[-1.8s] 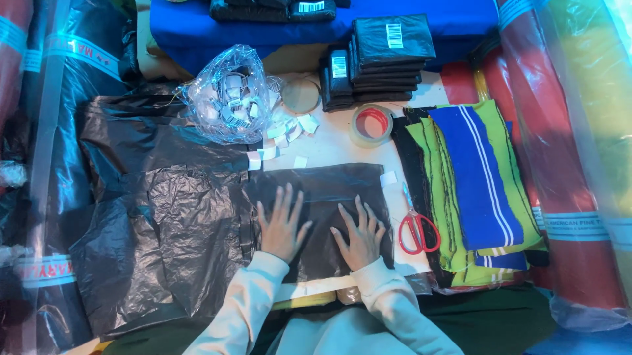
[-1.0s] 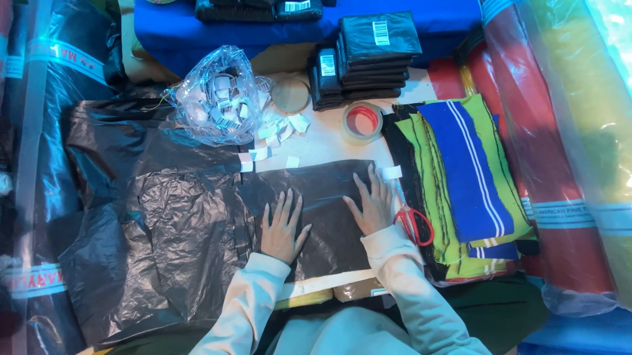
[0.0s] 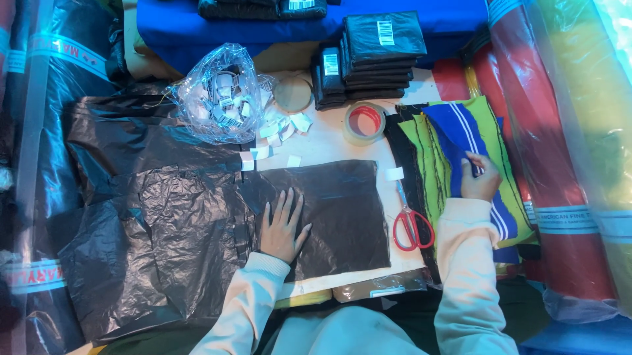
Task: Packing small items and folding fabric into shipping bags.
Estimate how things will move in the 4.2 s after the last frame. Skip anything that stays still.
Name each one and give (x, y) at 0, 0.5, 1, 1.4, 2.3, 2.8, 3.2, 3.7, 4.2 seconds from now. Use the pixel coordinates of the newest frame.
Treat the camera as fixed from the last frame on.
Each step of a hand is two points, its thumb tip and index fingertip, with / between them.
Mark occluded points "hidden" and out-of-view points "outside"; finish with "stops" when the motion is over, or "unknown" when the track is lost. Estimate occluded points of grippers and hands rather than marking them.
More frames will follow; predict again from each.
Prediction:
blue fabric strip with white stripes: (472, 170) (480, 164) (479, 164) (477, 164) (477, 168) (491, 162) (426, 226) (413, 234) (495, 213)
lime green fabric strip with white stripes: (501, 163) (501, 163) (501, 163) (501, 163) (495, 165) (477, 172) (429, 190) (408, 171) (327, 242)
left hand: (309, 224)/(303, 198) (309, 225)/(303, 199) (309, 225)/(303, 198) (309, 224)/(303, 198) (309, 224)/(303, 198) (313, 226)/(304, 195) (400, 254)/(396, 208) (343, 207)/(352, 203) (187, 217)/(194, 220)
right hand: (461, 159)/(465, 155) (470, 171)/(474, 163) (467, 172)/(474, 165) (467, 169)/(470, 165) (455, 180)/(457, 174) (490, 172)/(491, 174) (431, 207)/(436, 199) (437, 209)/(437, 201) (518, 197)/(566, 155)

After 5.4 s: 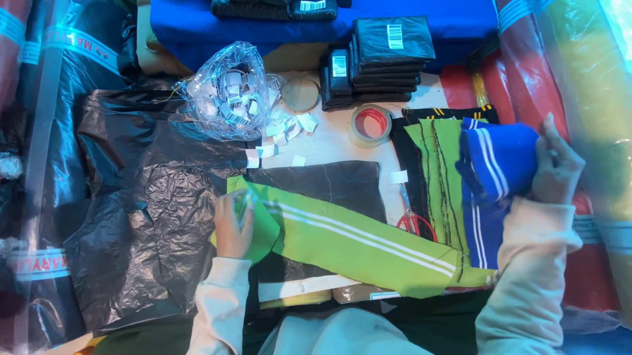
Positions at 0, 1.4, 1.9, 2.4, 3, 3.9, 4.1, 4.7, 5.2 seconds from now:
blue fabric strip with white stripes: (502, 163) (459, 165) (495, 163) (466, 150) stops
lime green fabric strip with white stripes: (346, 240) (342, 238) (342, 237) (340, 238) (338, 238) (321, 231) (316, 232) (322, 230) (311, 222)
left hand: (249, 206)/(242, 193) (260, 212)/(253, 198) (260, 211)/(252, 198) (247, 225)/(224, 211) (245, 209)/(238, 204) (269, 213)/(282, 216) (289, 237)/(282, 217) (285, 235)/(282, 217) (250, 214)/(243, 212)
right hand: (543, 140)/(553, 117) (454, 161)/(465, 154) (493, 152)/(505, 148) (407, 207)/(418, 199) (427, 260)/(437, 247) (342, 220)/(336, 194) (359, 187)/(363, 178) (413, 167)/(412, 156) (358, 209)/(356, 190)

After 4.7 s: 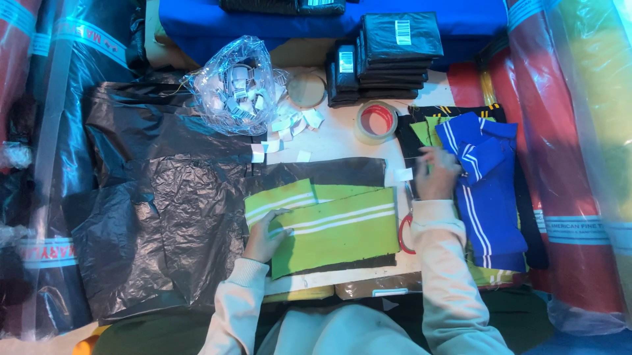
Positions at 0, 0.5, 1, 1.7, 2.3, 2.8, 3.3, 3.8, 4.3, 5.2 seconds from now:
lime green fabric strip with white stripes: (326, 227) (316, 219) (316, 220) (338, 216) (337, 216) (335, 217) (353, 203) (357, 205) (345, 206) (327, 210)
left hand: (289, 231)/(286, 213) (255, 210)/(247, 208) (256, 208)/(252, 208) (261, 206)/(253, 207) (264, 219)/(257, 219) (258, 213)/(251, 213) (270, 205)/(261, 201) (282, 219)/(278, 198) (302, 211)/(305, 206) (302, 225)/(287, 194)
right hand: (418, 165)/(418, 154) (362, 206)/(361, 188) (369, 203)/(372, 194) (402, 206)/(410, 197) (418, 215)/(419, 213) (410, 219)/(415, 213) (437, 194)/(442, 191) (432, 204)/(429, 193) (384, 197)/(388, 198) (345, 219)/(345, 196)

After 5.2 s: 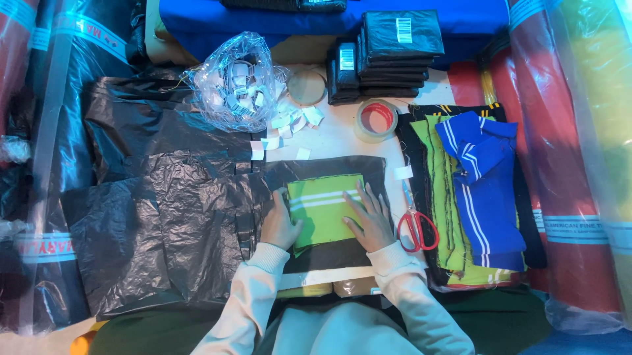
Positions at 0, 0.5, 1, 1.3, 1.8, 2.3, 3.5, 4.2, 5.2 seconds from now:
small black plastic scrap: (259, 185) (259, 185) (254, 178) (185, 178) (177, 193) stops
left hand: (301, 224)/(287, 193) (321, 216)/(314, 189) (272, 197)/(260, 177) (223, 186)/(190, 173) (324, 224)/(312, 196) (318, 236)/(312, 206) (315, 208)/(311, 183) (313, 209)/(307, 185) (317, 220)/(310, 219)
right hand: (344, 219)/(344, 195) (329, 215)/(329, 191) (327, 216)/(329, 192) (328, 217)/(330, 192) (329, 217)/(334, 193) (353, 221)/(369, 209) (325, 229)/(328, 224) (341, 210)/(342, 209) (347, 211)/(352, 195)

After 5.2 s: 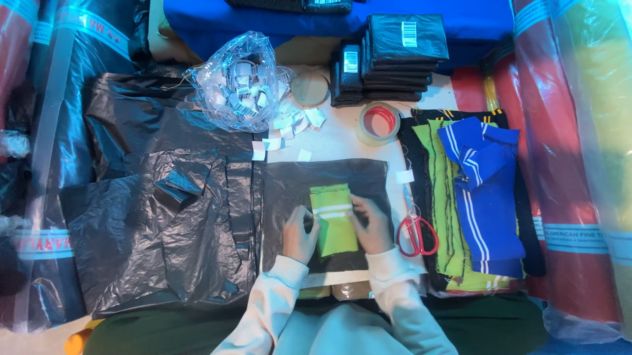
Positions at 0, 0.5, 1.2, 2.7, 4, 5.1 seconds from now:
left hand: (318, 220)/(310, 219) (330, 226)/(333, 204) (331, 227)/(328, 208) (311, 204)/(312, 197) (327, 216)/(314, 196) (323, 219)/(323, 196)
right hand: (348, 212)/(353, 197) (342, 228)/(345, 211) (333, 229)/(332, 201) (354, 197)/(352, 192) (351, 215)/(351, 203) (328, 234)/(335, 189)

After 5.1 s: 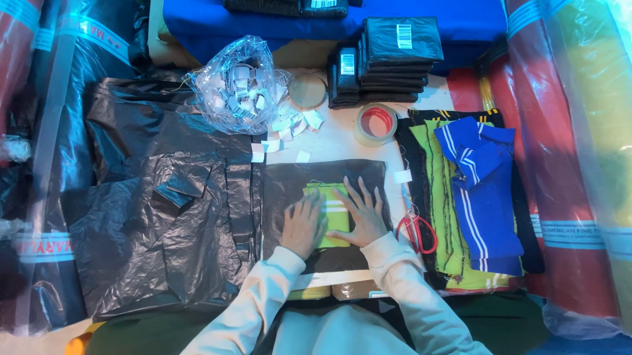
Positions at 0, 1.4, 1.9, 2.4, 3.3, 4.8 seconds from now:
left hand: (321, 219)/(321, 197) (326, 222)/(326, 196) (335, 229)/(338, 192) (348, 226)/(340, 191) (320, 202)/(329, 187) (321, 184)/(314, 178)
right hand: (326, 235)/(333, 190) (325, 228)/(336, 187) (371, 210)/(384, 193) (374, 207)/(383, 212) (332, 212)/(332, 188) (320, 234)/(322, 194)

